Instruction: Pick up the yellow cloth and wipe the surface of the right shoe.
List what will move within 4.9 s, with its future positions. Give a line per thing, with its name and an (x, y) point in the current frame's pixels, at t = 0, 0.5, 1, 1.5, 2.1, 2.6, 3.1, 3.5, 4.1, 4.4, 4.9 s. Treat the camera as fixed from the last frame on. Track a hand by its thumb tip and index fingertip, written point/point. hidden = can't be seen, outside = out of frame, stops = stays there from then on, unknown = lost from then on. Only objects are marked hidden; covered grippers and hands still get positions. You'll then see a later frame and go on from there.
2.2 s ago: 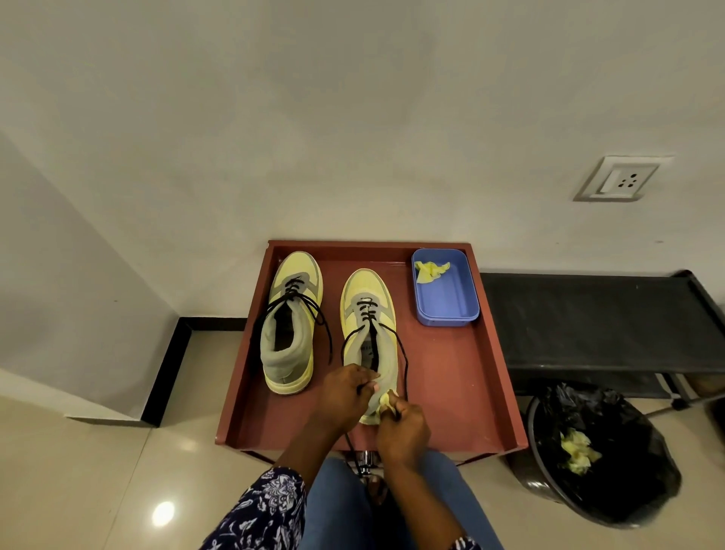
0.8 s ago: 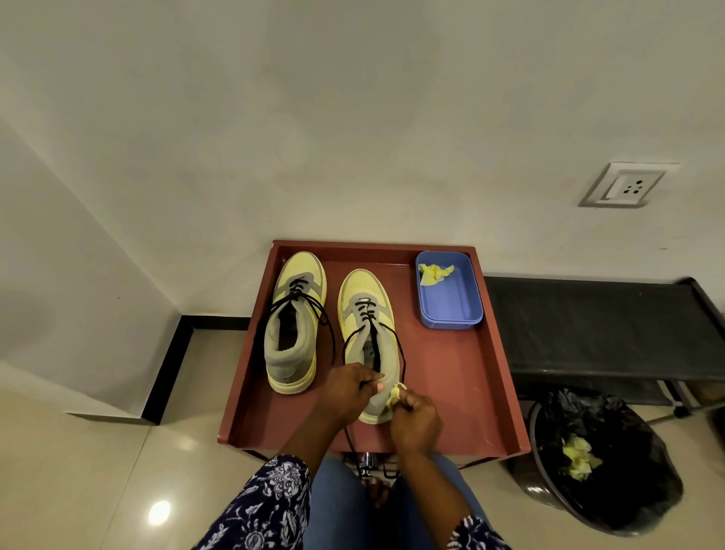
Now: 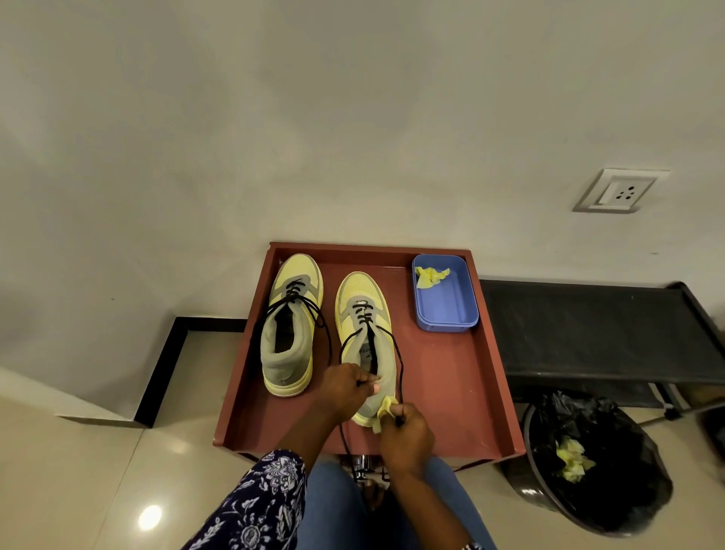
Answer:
crumpled yellow cloth: (385, 409) (378, 395) (379, 401) (379, 407) (398, 383) (399, 378) (395, 357) (395, 385) (397, 351) (398, 378) (389, 400)
left hand: (377, 379)/(375, 369) (370, 378)/(372, 375) (376, 379)/(373, 373) (375, 379)/(373, 373) (375, 378)/(375, 370) (375, 379)/(375, 371) (375, 379)/(376, 369) (374, 379)/(374, 371) (375, 378)/(375, 370) (374, 378)/(372, 371) (357, 385)/(360, 374)
right hand: (387, 413)/(385, 407) (371, 414)/(365, 406) (370, 432)/(365, 418) (374, 432)/(372, 425) (399, 393)/(395, 378) (400, 384)/(393, 370) (400, 370)/(393, 356) (396, 391)/(394, 379) (400, 363)/(391, 349) (398, 388)/(392, 374) (391, 402)/(383, 390)

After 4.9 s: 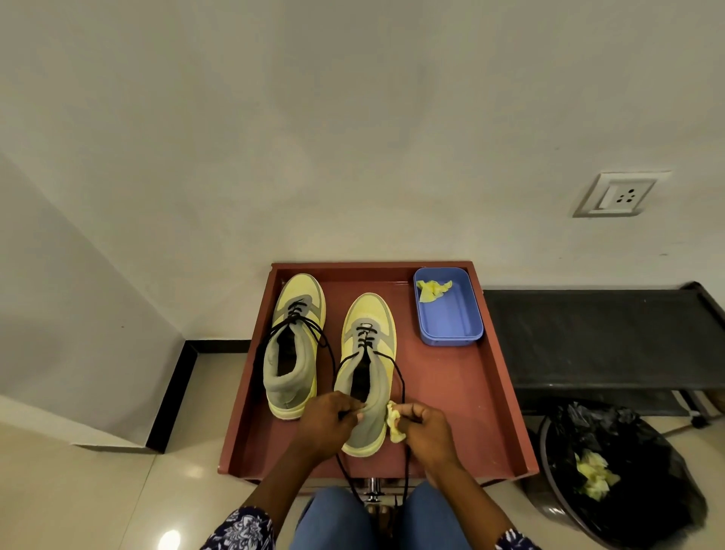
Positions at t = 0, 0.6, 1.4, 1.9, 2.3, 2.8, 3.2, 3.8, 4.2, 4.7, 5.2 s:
crumpled yellow cloth: (394, 421) (406, 359) (390, 395) (397, 340) (388, 381) (378, 355) (383, 357) (395, 379) (394, 321) (390, 372) (396, 344)
left hand: (361, 406)/(364, 395) (352, 385)/(353, 359) (349, 375)/(360, 356) (353, 384)/(360, 359) (351, 382)/(358, 359) (352, 382)/(359, 359) (353, 383)/(360, 358) (353, 371)/(360, 356) stops
right hand: (397, 422)/(388, 410) (408, 361)/(402, 347) (389, 400)/(389, 386) (403, 344)/(399, 333) (392, 394)/(382, 375) (386, 360)/(378, 346) (394, 364)/(383, 348) (395, 385)/(389, 372) (402, 323)/(398, 316) (395, 383)/(390, 366) (401, 347)/(396, 334)

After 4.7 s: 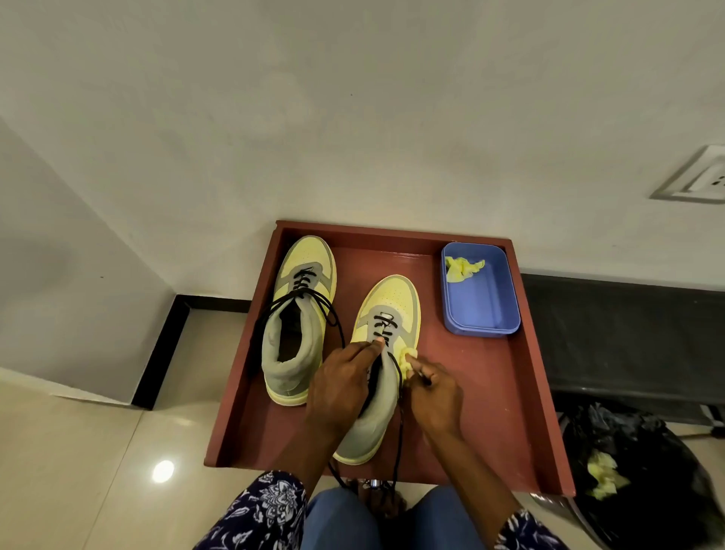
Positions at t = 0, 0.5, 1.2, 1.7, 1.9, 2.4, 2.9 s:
crumpled yellow cloth: (408, 362) (417, 329) (412, 318) (410, 357) (413, 345) (407, 285) (409, 333)
right hand: (413, 375)/(409, 355) (423, 334)/(418, 318) (412, 331)/(415, 312) (419, 370)/(414, 347) (419, 356)/(417, 334) (418, 299)/(409, 277) (415, 347)/(412, 323)

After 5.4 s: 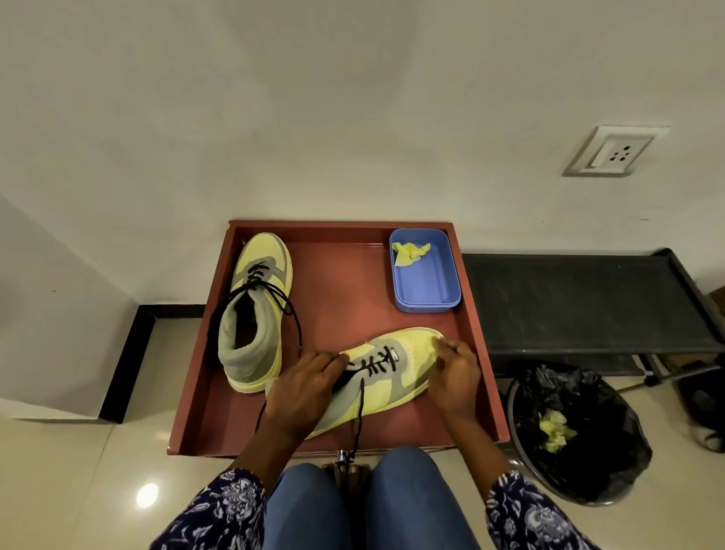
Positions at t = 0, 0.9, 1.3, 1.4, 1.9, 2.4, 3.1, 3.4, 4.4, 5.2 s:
yellow and grey sneaker with untied black laces: (357, 380) (357, 380) (355, 377) (355, 377) (355, 379) (356, 377) (357, 377) (357, 377) (356, 376) (375, 372)
crumpled yellow cloth: (435, 344) (436, 351) (428, 325) (418, 324) (354, 345) (431, 327) (405, 386) (426, 368) (433, 342) (470, 337)
right hand: (442, 360)/(438, 341) (442, 364)/(434, 348) (432, 327)/(428, 318) (423, 326)/(417, 317) (365, 334)/(349, 339) (435, 325)/(426, 320) (399, 396)/(415, 369) (426, 367)/(434, 357) (440, 363)/(434, 345) (474, 350)/(470, 332)

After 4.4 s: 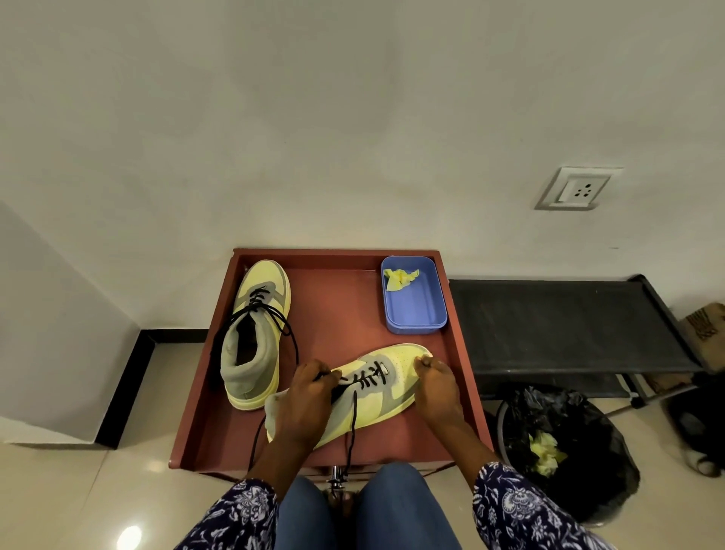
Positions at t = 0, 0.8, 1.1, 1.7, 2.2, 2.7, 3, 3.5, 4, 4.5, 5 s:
yellow and grey sneaker with untied black laces: (349, 392) (365, 386) (365, 361) (336, 363) stops
crumpled yellow cloth: (421, 361) (453, 355) (424, 378) (374, 417) (373, 411) (363, 370) (370, 387) (359, 429) (376, 398) (366, 370) (376, 403)
left hand: (332, 393)/(337, 383) (360, 346)/(367, 344) (356, 325)/(365, 330) (339, 321)/(347, 319) (353, 380)/(325, 383) (349, 375)/(329, 383) (348, 374)/(327, 380) (345, 375)/(325, 378) (345, 377)/(324, 383) stops
right hand: (427, 380)/(422, 364) (458, 366)/(454, 350) (429, 393)/(422, 374) (382, 415)/(376, 404) (384, 420)/(374, 404) (368, 373)/(361, 355) (375, 389)/(366, 372) (366, 436)/(355, 434) (381, 404)/(372, 390) (367, 374)/(360, 359) (382, 410)/(372, 388)

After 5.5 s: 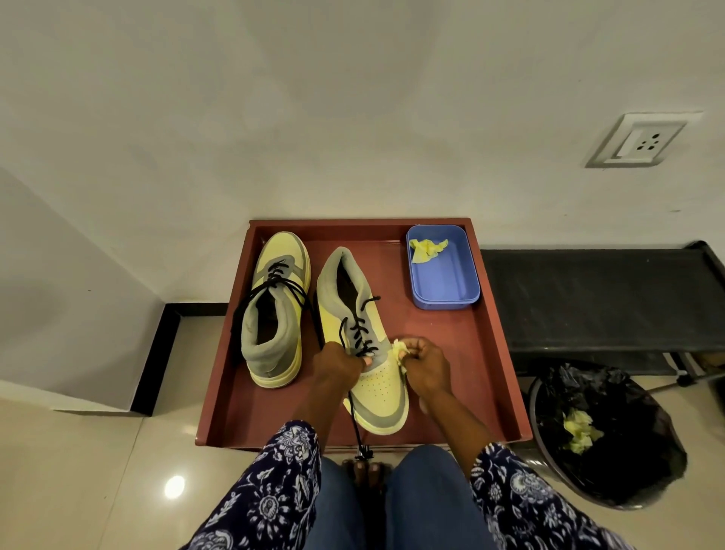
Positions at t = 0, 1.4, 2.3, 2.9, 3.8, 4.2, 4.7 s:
yellow and grey sneaker with untied black laces: (359, 338) (360, 337) (351, 342) (344, 351) stops
crumpled yellow cloth: (398, 352) (388, 340) (377, 352) (362, 395) (384, 330) (371, 365) (411, 334)
left hand: (369, 357)/(350, 360) (365, 354)/(344, 353) (357, 351)/(342, 356) (347, 364)/(333, 357) (345, 365)/(336, 358) (348, 365)/(338, 360) (343, 371)/(340, 361)
right hand: (400, 354)/(395, 344) (402, 348)/(389, 334) (386, 363)/(379, 349) (365, 402)/(362, 390) (387, 332)/(384, 319) (371, 376)/(364, 369) (407, 339)/(412, 330)

